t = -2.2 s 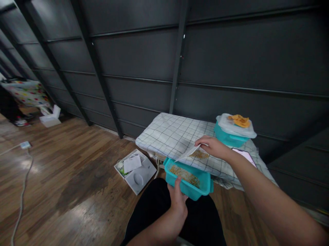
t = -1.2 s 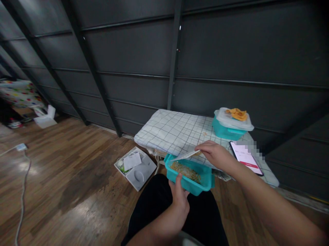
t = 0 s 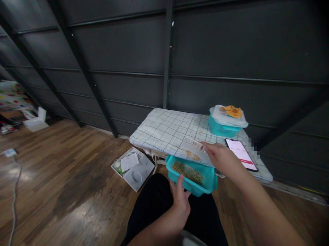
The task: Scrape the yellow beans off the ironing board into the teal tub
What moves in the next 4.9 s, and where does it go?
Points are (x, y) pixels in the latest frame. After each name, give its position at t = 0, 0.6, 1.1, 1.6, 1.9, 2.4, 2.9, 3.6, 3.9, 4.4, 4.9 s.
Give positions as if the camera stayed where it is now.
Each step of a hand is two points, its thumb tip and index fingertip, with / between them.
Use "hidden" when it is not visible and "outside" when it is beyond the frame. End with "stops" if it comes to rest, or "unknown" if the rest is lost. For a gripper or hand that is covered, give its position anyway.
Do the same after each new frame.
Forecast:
teal plastic tub: (191, 175) (190, 174) (186, 173) (183, 172) (183, 171) (187, 176) (194, 177) (197, 176) (197, 176) (197, 176) (194, 174)
white slotted scraper: (196, 152) (190, 147) (180, 148) (187, 146) (188, 152) (192, 136) (204, 127) (201, 125) (198, 127) (197, 125) (191, 132)
yellow beans: (188, 172) (186, 170) (182, 170) (180, 170) (179, 169) (182, 173) (191, 172) (194, 171) (194, 171) (194, 171) (190, 169)
left hand: (179, 174)/(178, 172) (179, 174)/(176, 171) (175, 172)/(173, 171) (173, 172)/(170, 170) (172, 172)/(170, 170) (174, 176)/(171, 174) (183, 173)/(180, 171) (184, 172)/(183, 171) (184, 172)/(183, 172) (184, 172)/(182, 170) (182, 171)/(179, 169)
right hand: (207, 148)/(199, 143) (205, 146)/(196, 142) (196, 147)/(187, 144) (205, 152)/(196, 148) (205, 153)/(196, 151) (204, 137)/(199, 133) (217, 127)/(213, 124) (212, 125)/(206, 123) (209, 128)/(205, 127) (210, 123)/(206, 123) (203, 132)/(197, 130)

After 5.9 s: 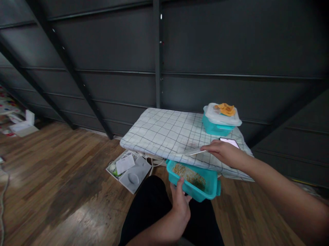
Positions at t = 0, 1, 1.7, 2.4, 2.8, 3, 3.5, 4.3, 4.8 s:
white slotted scraper: (192, 152) hidden (200, 150) (202, 157) (181, 148) (186, 161) (200, 162) (201, 159) (195, 164)

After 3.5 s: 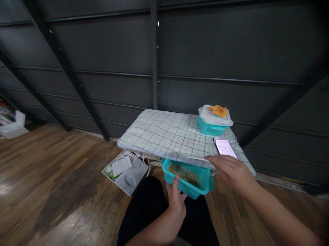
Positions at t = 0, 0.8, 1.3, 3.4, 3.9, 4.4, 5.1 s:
teal plastic tub: (187, 178) (184, 177) (185, 177) (188, 202) (174, 174) (178, 160) (177, 133)
white slotted scraper: (195, 159) (196, 157) (191, 161) hidden (209, 176) (227, 162) (215, 141)
yellow beans: (184, 174) (183, 173) (183, 174) (184, 204) (174, 176) (176, 158) (179, 138)
left hand: (175, 176)/(173, 175) (174, 174)/(172, 173) (174, 174)/(173, 173) (163, 202)/(169, 196) (154, 181)/(163, 171) (156, 158)/(161, 153) (174, 126)/(174, 125)
right hand: (215, 164)/(203, 161) (217, 163)/(206, 158) (218, 175)/(206, 167) unknown

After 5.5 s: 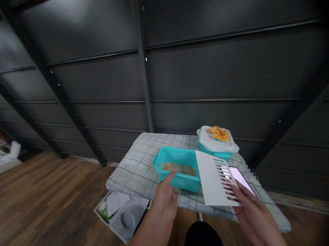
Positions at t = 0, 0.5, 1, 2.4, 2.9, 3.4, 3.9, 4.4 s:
white slotted scraper: (217, 179) (218, 188) (219, 196) (218, 201) stops
yellow beans: (179, 169) (175, 174) (175, 174) (175, 174) (175, 174) (175, 174) hidden hidden
orange cloth: (218, 134) (218, 134) (218, 134) (179, 167) (147, 166) (151, 160) (155, 155) (156, 157)
white lid with teal handle: (218, 139) (218, 139) (218, 139) (216, 139) (202, 147) (184, 156) (180, 164) (180, 165)
left hand: (175, 172)/(176, 169) (171, 183)/(167, 183) (177, 197)/(172, 198) (173, 157)/(174, 157) (134, 162)/(135, 159) unknown

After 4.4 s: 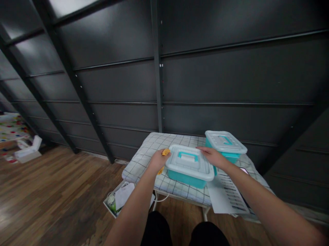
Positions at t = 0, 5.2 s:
orange cloth: (165, 154) (157, 143)
white lid with teal handle: (190, 161) (228, 125)
left hand: (170, 154)/(170, 154) (154, 143)/(153, 141)
right hand: (200, 151)/(195, 151) (157, 143)/(154, 142)

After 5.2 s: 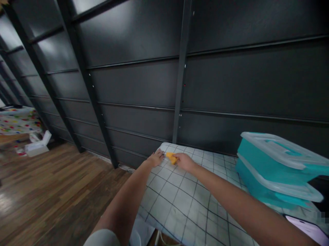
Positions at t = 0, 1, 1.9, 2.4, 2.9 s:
orange cloth: (172, 158) (167, 160) (166, 212) (203, 171) (182, 151)
right hand: (174, 160)/(170, 157) (156, 169)/(158, 161) outside/(153, 219) (188, 175)/(192, 166) (172, 151)/(175, 149)

